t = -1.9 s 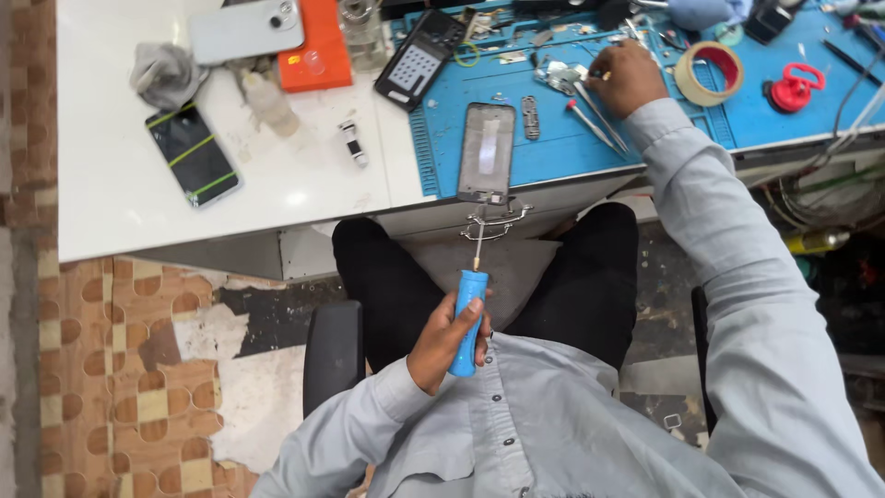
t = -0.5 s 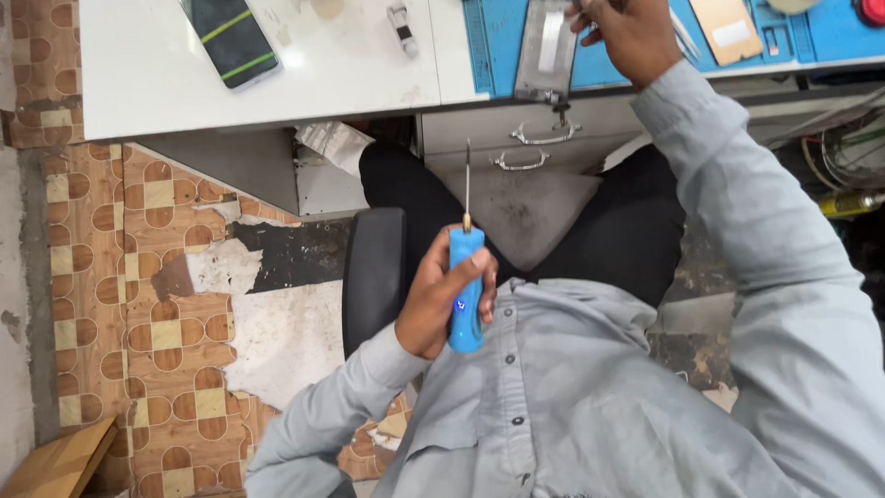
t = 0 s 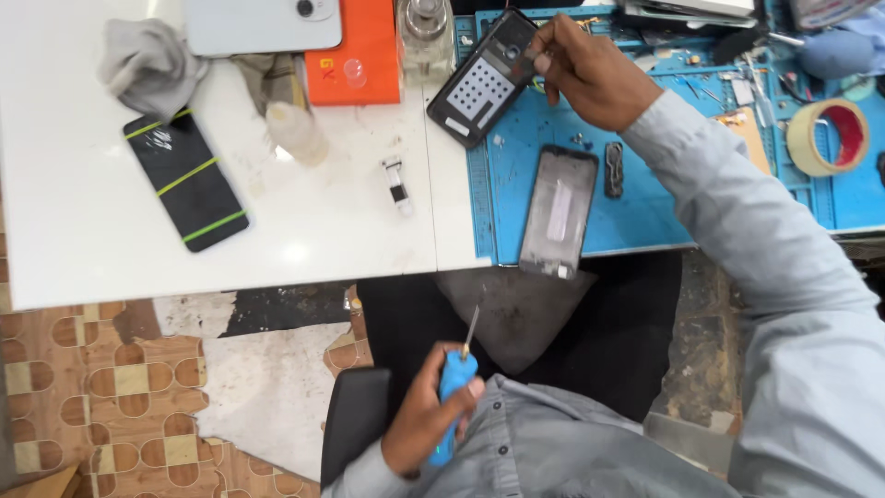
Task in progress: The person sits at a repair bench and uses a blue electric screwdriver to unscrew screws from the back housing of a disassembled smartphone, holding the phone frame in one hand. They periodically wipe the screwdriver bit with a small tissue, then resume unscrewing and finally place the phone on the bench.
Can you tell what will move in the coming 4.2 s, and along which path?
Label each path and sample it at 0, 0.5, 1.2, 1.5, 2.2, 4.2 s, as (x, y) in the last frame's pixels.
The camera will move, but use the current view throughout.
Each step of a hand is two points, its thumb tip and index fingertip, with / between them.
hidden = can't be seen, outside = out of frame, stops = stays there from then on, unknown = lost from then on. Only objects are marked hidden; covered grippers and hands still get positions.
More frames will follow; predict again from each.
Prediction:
blue electric screwdriver: (452, 398) (469, 401) (456, 388) (453, 380) (457, 384) (451, 398)
left hand: (481, 385)/(472, 361) (491, 398)/(482, 379) (482, 386)/(475, 370) (479, 368)/(471, 361) (483, 379)/(478, 371) (471, 385)/(473, 375)
right hand: (532, 57)/(538, 51) (548, 71)/(547, 69) (583, 77)/(586, 63) (560, 99)/(561, 72) (543, 101)/(531, 88) unknown

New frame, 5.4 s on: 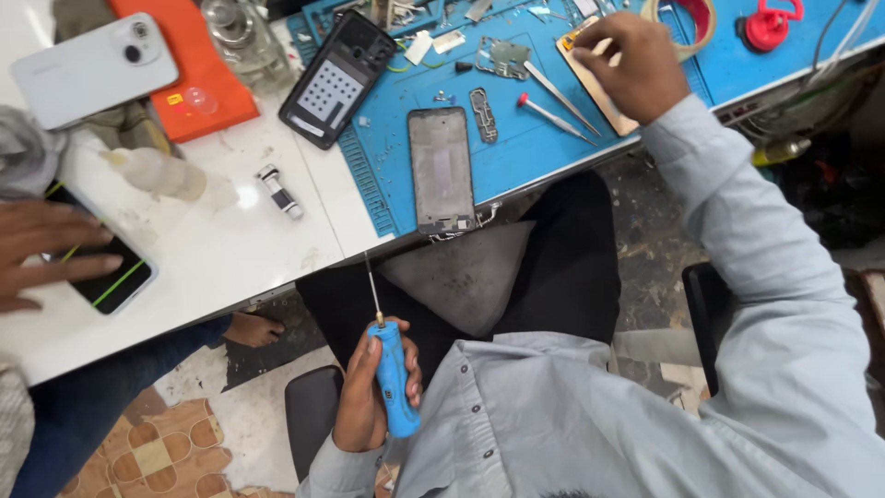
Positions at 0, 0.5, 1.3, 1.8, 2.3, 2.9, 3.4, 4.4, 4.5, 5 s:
blue electric screwdriver: (393, 373) (391, 380) (455, 460) outside outside outside outside outside outside outside
small white tissue piece: (418, 47) hidden hidden hidden (489, 483) (481, 442) (524, 466) (502, 418) (524, 363) (507, 476)
left hand: (373, 337)/(404, 329) (351, 342)/(402, 329) (459, 435)/(466, 410) outside/(484, 469) outside outside/(511, 495) outside outside outside outside

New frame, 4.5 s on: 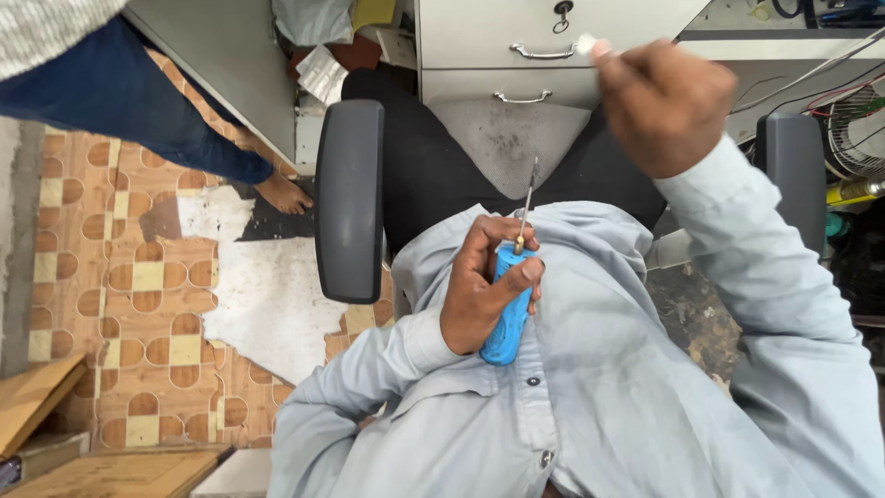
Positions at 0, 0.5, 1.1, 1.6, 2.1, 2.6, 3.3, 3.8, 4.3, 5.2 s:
small white tissue piece: (588, 46) (524, 189) (535, 197) (580, 109) (531, 185) (527, 188) (530, 178) (556, 78) (512, 182) (551, 70)
left hand: (533, 264)/(523, 238) (526, 254)/(516, 231) (497, 233)/(516, 232) (515, 235)/(516, 229) (514, 235)/(517, 228) (515, 238)/(518, 233) (506, 225)/(515, 223) (511, 236)/(522, 236) (497, 228)/(517, 238) (510, 233)/(512, 236)
right hand: (600, 76)/(593, 73) (549, 199)/(533, 188) (566, 206)/(550, 197) (594, 120)/(585, 116) (549, 193)/(540, 179) (549, 192)/(540, 179) (554, 180)/(543, 174) (566, 105)/(568, 105) (538, 190)/(524, 175) (563, 105)/(561, 88)

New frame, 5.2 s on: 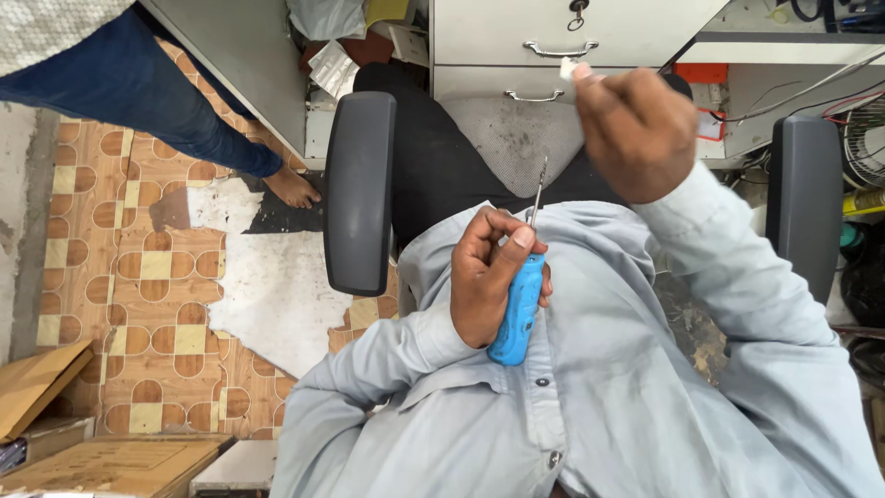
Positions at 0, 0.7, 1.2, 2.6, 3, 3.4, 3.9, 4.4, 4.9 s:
small white tissue piece: (568, 69) (559, 84) (528, 203) (533, 195) (552, 144) (530, 181) (522, 191) (521, 188) (530, 158)
right hand: (579, 104)/(577, 87) (592, 111)/(578, 92) (550, 202)/(541, 194) (554, 198)/(541, 189) (568, 150)/(558, 140) (553, 180)/(534, 165) (543, 196)/(528, 179) (548, 198)/(531, 173) (550, 170)/(543, 155)

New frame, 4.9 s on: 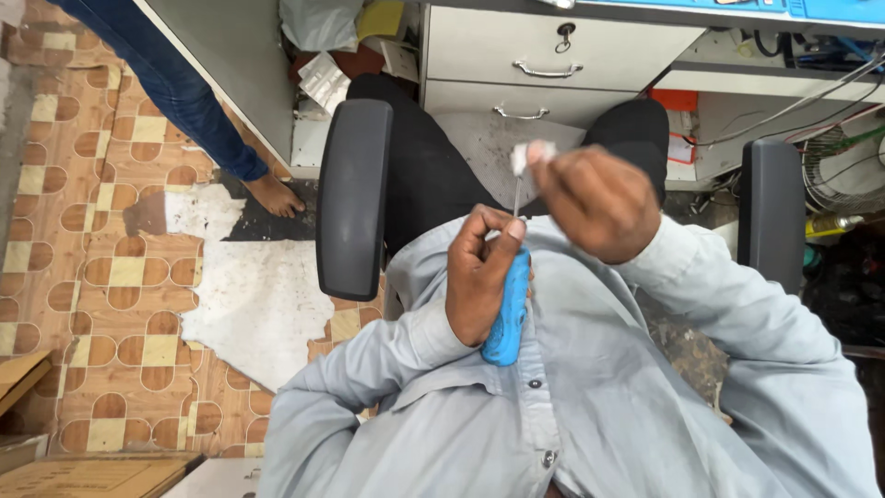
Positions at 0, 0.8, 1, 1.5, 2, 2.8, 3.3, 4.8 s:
small white tissue piece: (527, 156) (529, 188) (526, 180) (534, 184) (560, 112) (543, 171) (525, 178) (546, 149)
left hand: (521, 228)/(518, 238) (519, 223)/(515, 230) (527, 227)/(516, 234) (509, 221)/(517, 233) (518, 225)/(519, 234) (520, 228)/(521, 235) (517, 222)/(514, 232) (505, 213)/(525, 221)
right hand: (545, 169)/(540, 153) (549, 199)/(533, 178) (547, 195)/(534, 171) (553, 181)/(544, 171) (569, 123)/(567, 105) (553, 166)/(559, 172) (547, 193)/(530, 167) (557, 155)/(552, 144)

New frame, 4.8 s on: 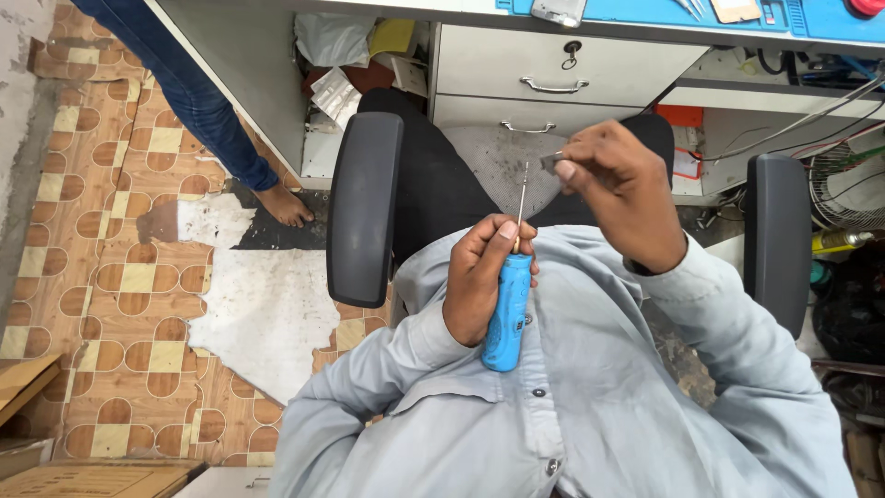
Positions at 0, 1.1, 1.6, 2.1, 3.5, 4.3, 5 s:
small white tissue piece: (550, 163) (539, 180) (547, 174) (548, 176) (542, 189) (551, 183) (555, 171)
left hand: (510, 224)/(530, 232) (518, 236)/(528, 240) (521, 240)/(530, 246) (520, 238)/(533, 246) (534, 247)/(519, 248) (525, 240)/(535, 250) (532, 243)/(524, 247)
right hand: (561, 169)/(556, 158) (553, 186)/(555, 164) (562, 178)/(562, 161) (560, 183)/(563, 167) (553, 200)/(557, 183) (561, 190)/(566, 173) (565, 178)/(570, 160)

